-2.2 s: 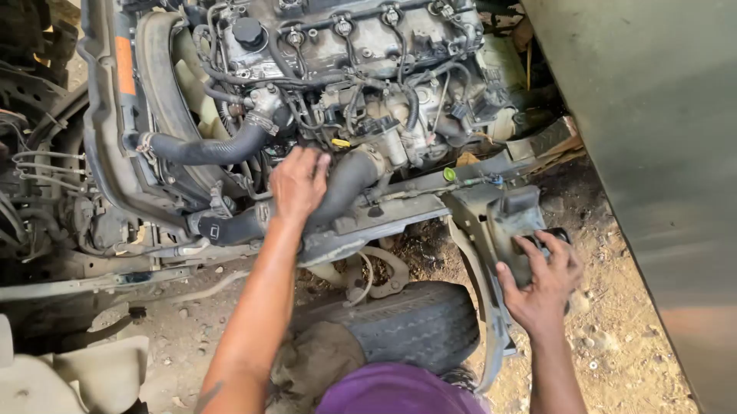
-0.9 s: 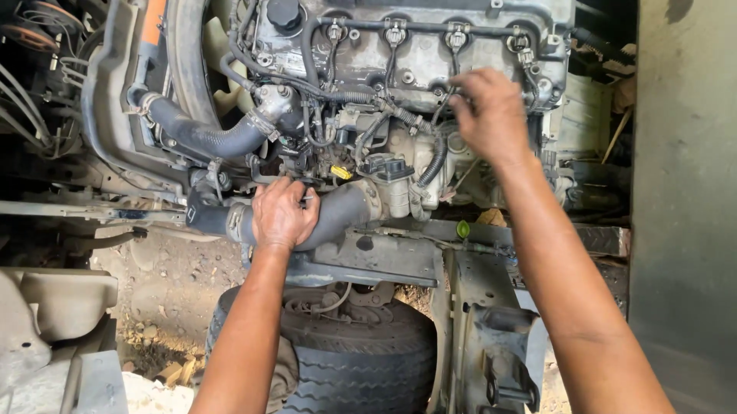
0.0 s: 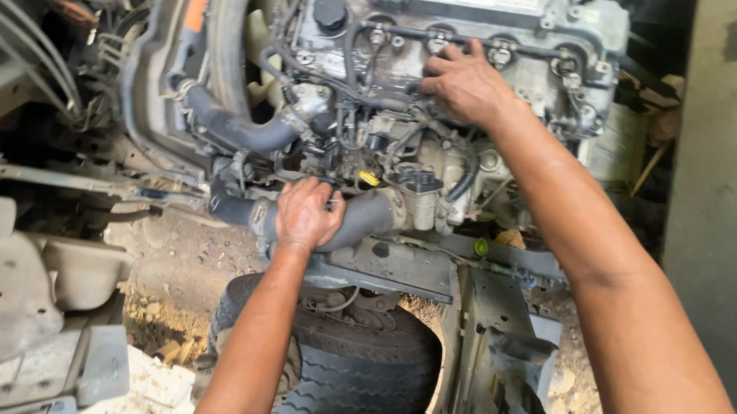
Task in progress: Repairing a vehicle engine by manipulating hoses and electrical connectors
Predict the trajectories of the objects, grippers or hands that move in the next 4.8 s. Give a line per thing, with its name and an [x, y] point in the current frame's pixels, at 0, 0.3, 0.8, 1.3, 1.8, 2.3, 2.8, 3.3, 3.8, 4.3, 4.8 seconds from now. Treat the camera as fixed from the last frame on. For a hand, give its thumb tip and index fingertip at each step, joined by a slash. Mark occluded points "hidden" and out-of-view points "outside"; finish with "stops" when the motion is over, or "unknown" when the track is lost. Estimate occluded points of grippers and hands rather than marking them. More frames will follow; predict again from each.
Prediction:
small screwdriver: [332, 201] [334, 201] [334, 201] [337, 201] [334, 203] [336, 205] [339, 205] [345, 203] [343, 204] [345, 203] [350, 206]
black corrugated wiring harness: [386, 99] [386, 99] [354, 96] [333, 86] [336, 79] [333, 80] [337, 77] [337, 79] [331, 78] stops
left hand: [339, 193]/[326, 203] [339, 194]/[328, 202] [339, 195]/[328, 201] [339, 197]/[331, 199] [335, 199]/[329, 202] [334, 201]/[332, 200] [335, 204]/[336, 198] [343, 204]/[341, 200] stops
right hand: [434, 104]/[429, 96] [434, 105]/[420, 92] [331, 107]/[324, 78] [313, 99]/[326, 92] [318, 82]/[350, 87] [318, 90]/[340, 93] [325, 96]/[347, 89] [318, 97]/[334, 85] [310, 80]/[333, 95] [323, 104]/[329, 95] [310, 94]/[329, 89]

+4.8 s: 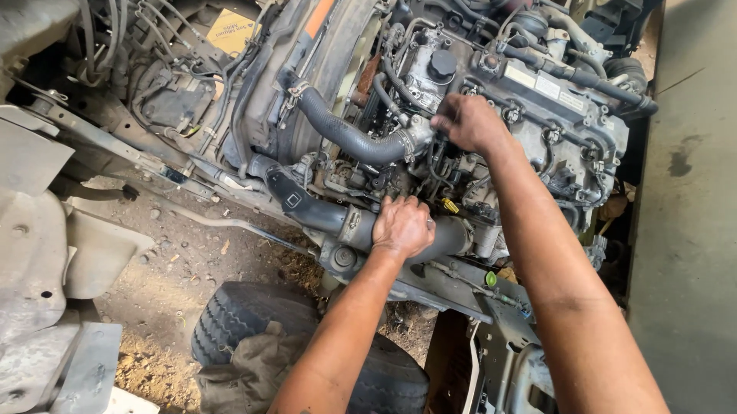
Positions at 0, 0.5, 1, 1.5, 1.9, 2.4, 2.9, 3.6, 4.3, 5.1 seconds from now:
right hand: [431, 123]/[440, 123] [442, 139]/[440, 131] [433, 134]/[440, 124] [437, 127]/[446, 133] [433, 134]/[441, 126] [425, 120]/[443, 129] [434, 131]/[440, 126] [436, 133]/[438, 133] [446, 126]/[442, 126] [434, 125]/[456, 128]

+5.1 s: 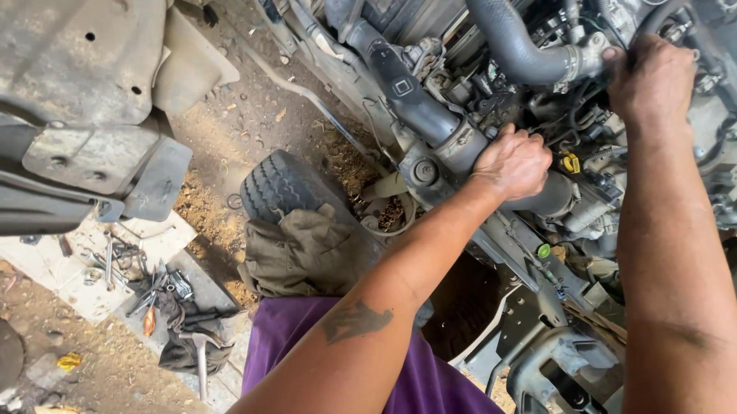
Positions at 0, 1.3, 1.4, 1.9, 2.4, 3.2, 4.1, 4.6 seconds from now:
small screwdriver: hidden hidden [412, 199] [401, 178] [390, 156] [448, 83] [505, 107] [510, 108]
right hand: [610, 48]/[635, 63] [573, 328]/[575, 331] [570, 328]/[573, 336] [564, 338]/[567, 353] [603, 350]/[586, 369] [585, 366]/[576, 379] [501, 243]/[504, 245] [510, 221]/[506, 235]

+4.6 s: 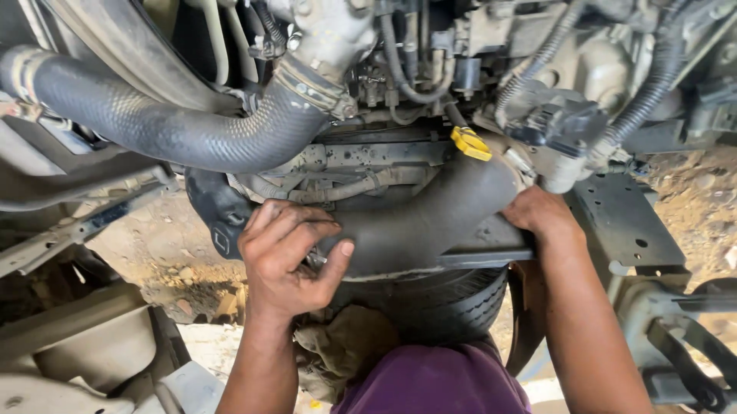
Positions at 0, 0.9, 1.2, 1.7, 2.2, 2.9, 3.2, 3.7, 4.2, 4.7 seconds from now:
small screwdriver: [319, 258] [334, 252] [360, 206] [376, 216] [365, 212] [366, 212] [398, 185] [394, 193] [396, 198] [393, 206]
left hand: [351, 242]/[340, 235] [361, 236]/[338, 247] [378, 203]/[354, 213] [390, 226]/[362, 220] [380, 223]/[356, 210] [376, 219]/[355, 211] [405, 194]/[381, 184] [402, 200]/[385, 188] [400, 199]/[384, 194] [403, 198]/[383, 199]
right hand: [497, 197]/[511, 198] [467, 167]/[475, 157] [539, 246]/[534, 230] [656, 350]/[669, 324] [653, 359]/[654, 338] [668, 361]/[672, 341] [663, 372]/[665, 350] [666, 389]/[665, 362] [659, 360]/[656, 338] [669, 368]/[665, 346]

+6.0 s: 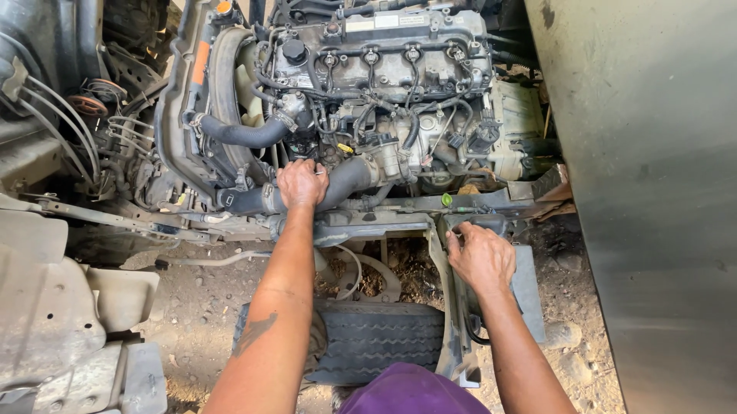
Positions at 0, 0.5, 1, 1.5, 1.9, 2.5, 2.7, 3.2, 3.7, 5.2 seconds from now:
small screwdriver: [318, 174] [340, 164] stops
left hand: [320, 165]/[314, 174] [341, 156]/[334, 164] [339, 154]/[334, 162] stops
right hand: [452, 237]/[457, 236] [445, 199]/[450, 203] [460, 64]/[469, 55] [459, 54]/[466, 49] [453, 51]/[462, 44] [458, 53]/[465, 53] [459, 51]/[471, 54] [452, 53]/[461, 55] [457, 54]/[463, 57] [459, 54]/[469, 62]

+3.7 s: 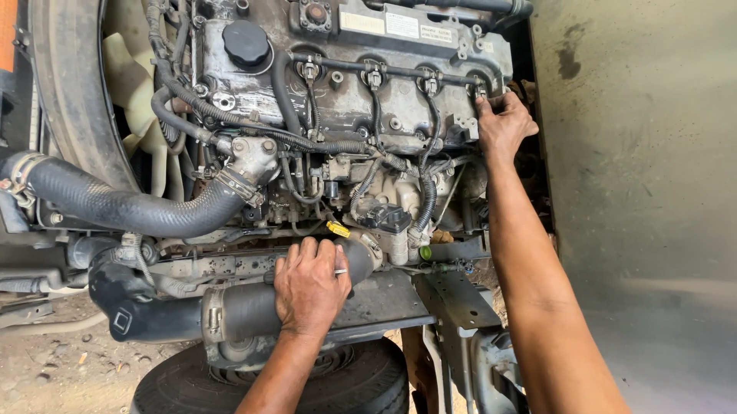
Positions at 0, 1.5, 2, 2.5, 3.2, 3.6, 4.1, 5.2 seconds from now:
right hand: [480, 99]/[487, 106] [476, 94]/[484, 107] [475, 91]/[486, 107] [499, 90]/[486, 67] [500, 95]/[482, 82] [487, 91]/[481, 88] [491, 95]/[483, 94] [493, 71]/[489, 60]

